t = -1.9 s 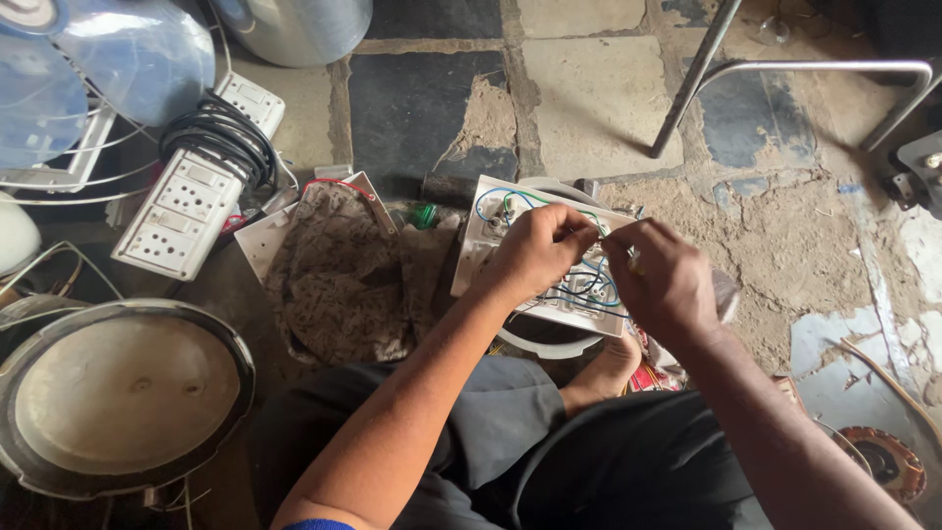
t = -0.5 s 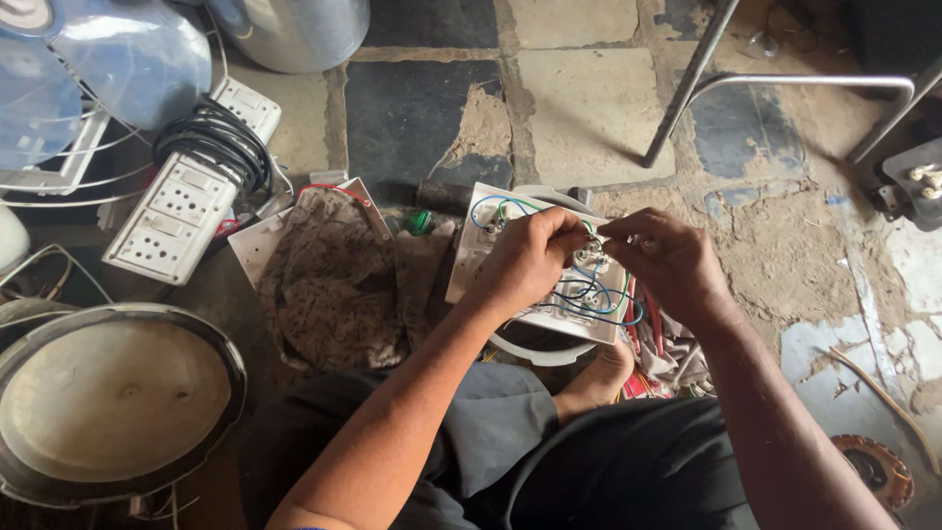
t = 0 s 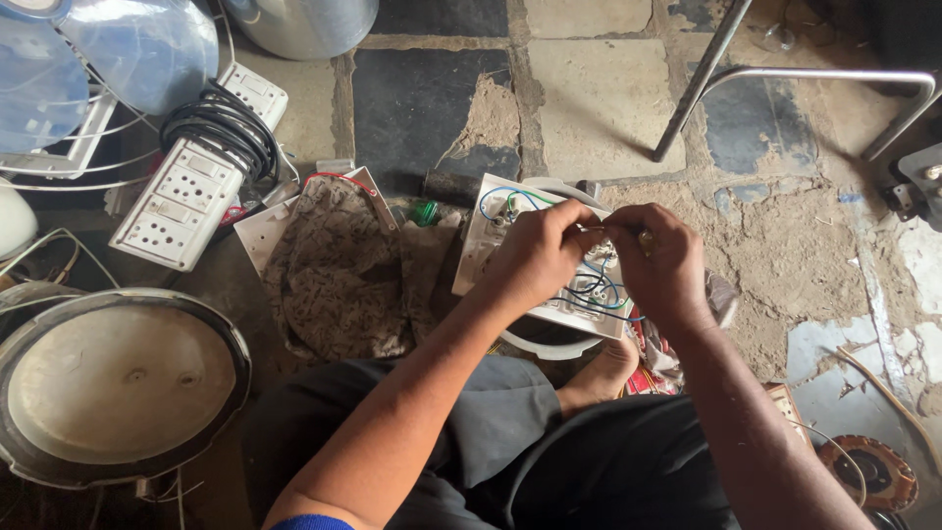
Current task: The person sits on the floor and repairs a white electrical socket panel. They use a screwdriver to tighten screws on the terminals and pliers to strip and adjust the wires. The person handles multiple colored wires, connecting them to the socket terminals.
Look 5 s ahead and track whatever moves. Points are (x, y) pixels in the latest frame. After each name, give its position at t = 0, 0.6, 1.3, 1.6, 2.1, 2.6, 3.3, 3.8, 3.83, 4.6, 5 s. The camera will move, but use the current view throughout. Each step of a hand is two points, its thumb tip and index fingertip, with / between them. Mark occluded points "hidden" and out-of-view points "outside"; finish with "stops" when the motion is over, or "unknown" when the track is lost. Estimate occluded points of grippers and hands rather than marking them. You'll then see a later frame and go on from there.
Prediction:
yellow screwdriver: (645, 240) (655, 236) (669, 230) (655, 228) (658, 228) (655, 230) (646, 237) (640, 240) (645, 237) (641, 232) (687, 239)
left hand: (602, 234)/(591, 226) (575, 249)/(572, 248) (572, 255)/(568, 249) (571, 258)/(565, 258) (572, 256)/(564, 256) (573, 261)/(564, 262) (571, 265)/(565, 266) (569, 266)/(560, 269) (570, 266)/(561, 269) (571, 267)/(564, 267) (563, 265)/(563, 257)
right hand: (614, 230)/(613, 221) (599, 246)/(607, 226) (661, 235)/(686, 197) (645, 232)/(665, 194) (643, 234)/(663, 199) (638, 227)/(662, 193) (628, 242)/(642, 221) (628, 239)/(636, 218) (630, 242)/(638, 220) (626, 246)/(633, 214) (668, 227)/(671, 213)

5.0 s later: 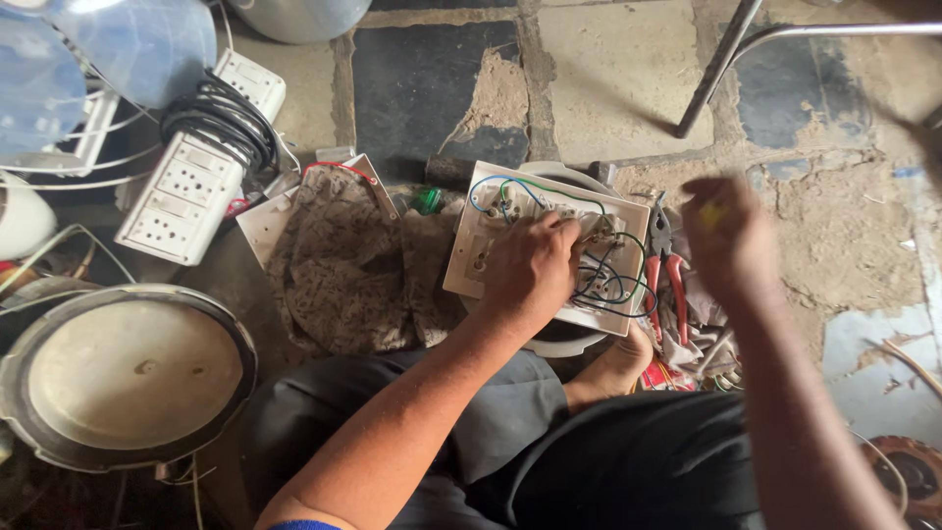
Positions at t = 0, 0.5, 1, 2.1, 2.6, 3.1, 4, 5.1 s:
white socket panel with colored wires: (546, 247) (532, 253) (534, 260) (524, 254) (522, 252) (525, 253) (529, 259) (534, 256)
yellow screwdriver: (709, 215) hidden hidden (613, 250) (619, 247) hidden hidden hidden
left hand: (570, 246)/(570, 237) (563, 241)/(570, 242) (550, 250)/(555, 246) (543, 251)/(553, 242) (545, 256)/(551, 243) (560, 247)/(558, 246) (563, 249)/(561, 253) (581, 248)/(577, 244)
right hand: (688, 202)/(692, 187) (617, 236)/(622, 212) (633, 234)/(646, 208) (580, 260)/(585, 241) (584, 257)/(586, 235) (638, 229)/(640, 209) (629, 229)/(618, 216) (630, 225)/(619, 216)

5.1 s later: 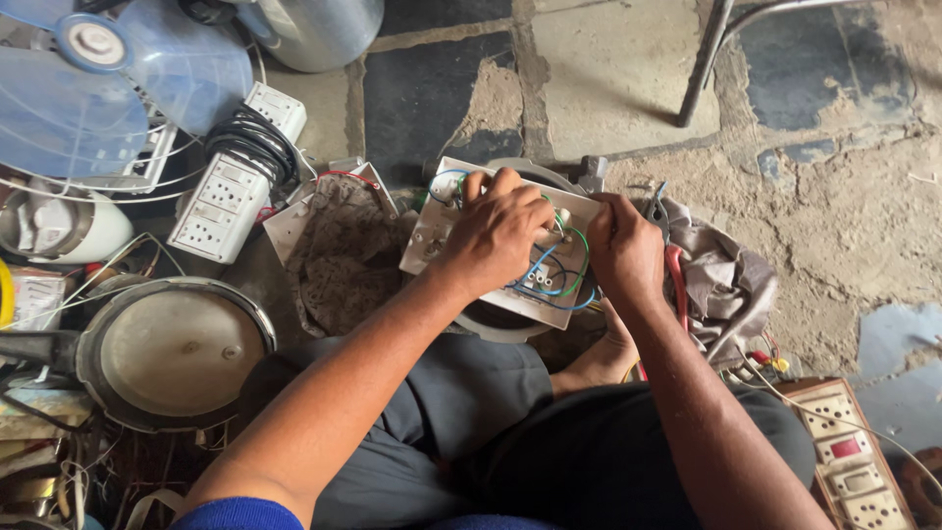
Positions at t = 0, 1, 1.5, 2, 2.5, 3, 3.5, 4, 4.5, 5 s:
left hand: (547, 231)/(541, 228) (524, 237)/(524, 237) (525, 232)/(528, 232) (510, 239)/(507, 243) (519, 223)/(513, 226) (524, 230)/(514, 237) (512, 256)/(509, 242) (523, 235)/(524, 226) (531, 228)/(531, 224) (523, 231)/(529, 230)
right hand: (605, 207)/(599, 199) (603, 210)/(596, 200) (602, 209)/(594, 198) (601, 208)/(592, 199) (601, 207)/(594, 199) (592, 208)/(588, 199) (599, 219)/(608, 200) (554, 244)/(555, 230) stops

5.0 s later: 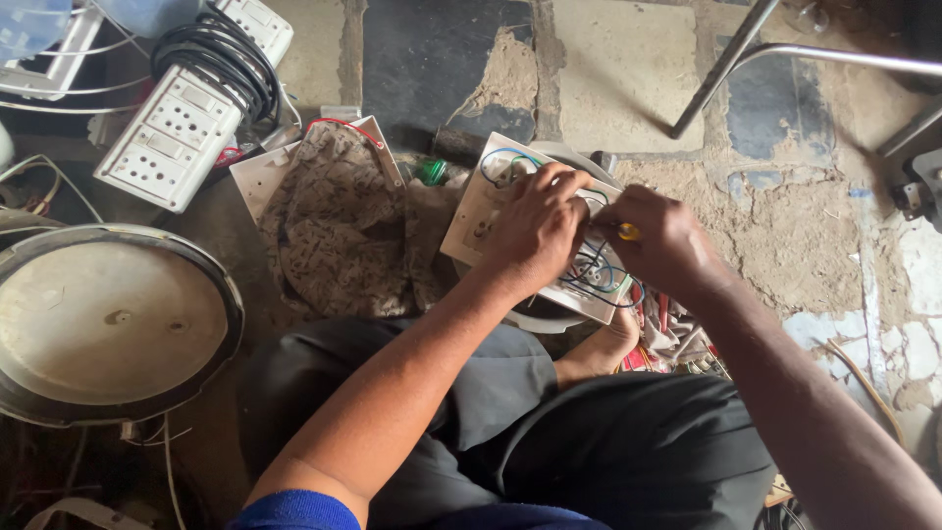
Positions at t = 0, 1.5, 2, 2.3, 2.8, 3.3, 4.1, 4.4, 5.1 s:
yellow screwdriver: (626, 231) (635, 255) (667, 242) (689, 234) (735, 215) (657, 195) (645, 186) (650, 199) (651, 188)
right hand: (598, 235)/(601, 221) (612, 258)/(601, 224) (605, 259)/(599, 222) (608, 256)/(601, 218) (763, 170)/(781, 171) (658, 174)/(675, 162) (627, 193)/(647, 137) (620, 193)/(644, 150) (643, 200)/(665, 142)

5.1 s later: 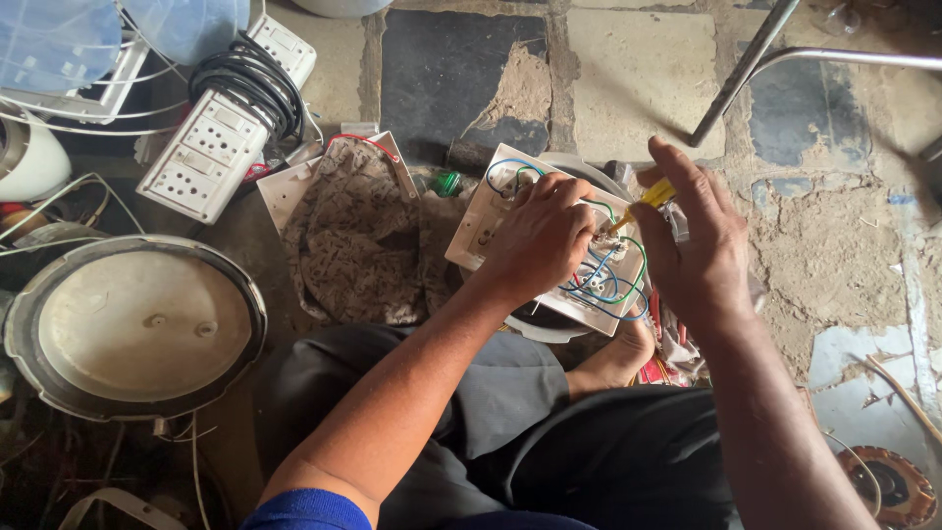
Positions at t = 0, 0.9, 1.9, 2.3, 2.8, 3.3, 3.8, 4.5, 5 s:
white socket panel with colored wires: (549, 238) (568, 247) (562, 247) (562, 246) (566, 249) (559, 244) (559, 241) (551, 250) (569, 264)
yellow screwdriver: (648, 200) (640, 236) (652, 238) (631, 240) hidden hidden hidden (649, 320) (651, 326)
left hand: (590, 233)/(579, 232) (601, 235)/(595, 236) (597, 235)/(592, 235) (600, 234)/(592, 235) (602, 241)/(602, 232) (595, 239)/(595, 230) (594, 231)/(593, 225) (537, 300)/(511, 277) (528, 314)/(517, 306)
right hand: (641, 212)/(659, 156) (686, 250)/(693, 243) (648, 256)/(660, 245) (646, 248)/(665, 240) (642, 238)/(679, 254) (658, 254)/(653, 249) (642, 243)/(664, 233) (621, 326)/(620, 317) (624, 329)/(624, 315)

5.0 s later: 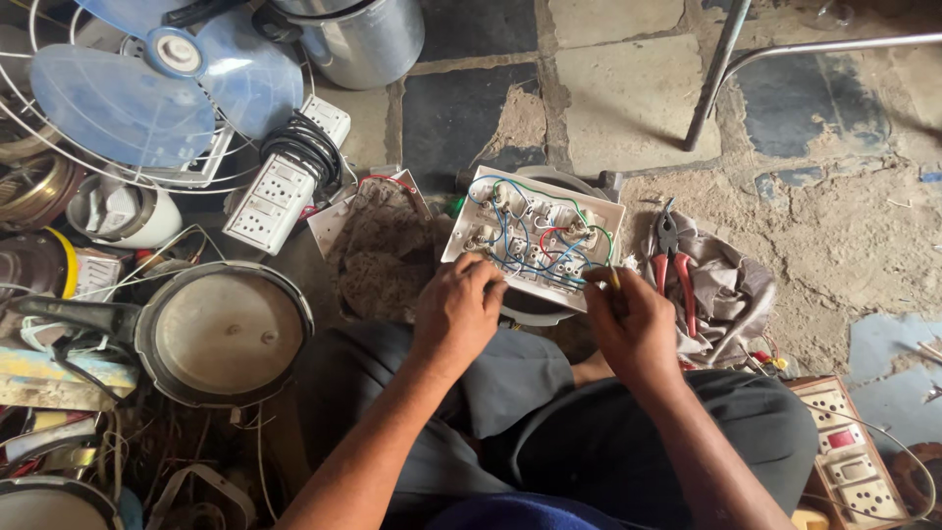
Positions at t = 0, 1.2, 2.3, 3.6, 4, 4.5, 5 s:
yellow screwdriver: (615, 287) (604, 219) (613, 201) (617, 206) (590, 237) (610, 201) (576, 212)
left hand: (506, 285)/(496, 279) (553, 224)/(548, 215) (545, 222)/(550, 217) (514, 224)/(516, 196) (536, 230)/(527, 213) (531, 237)/(534, 216) (536, 239)/(535, 209)
right hand: (592, 292)/(591, 281) (577, 234)/(581, 203) (582, 214)/(588, 211) (589, 219)/(593, 209) (563, 242)/(568, 234) (587, 205)/(583, 206) (563, 229)/(572, 221)

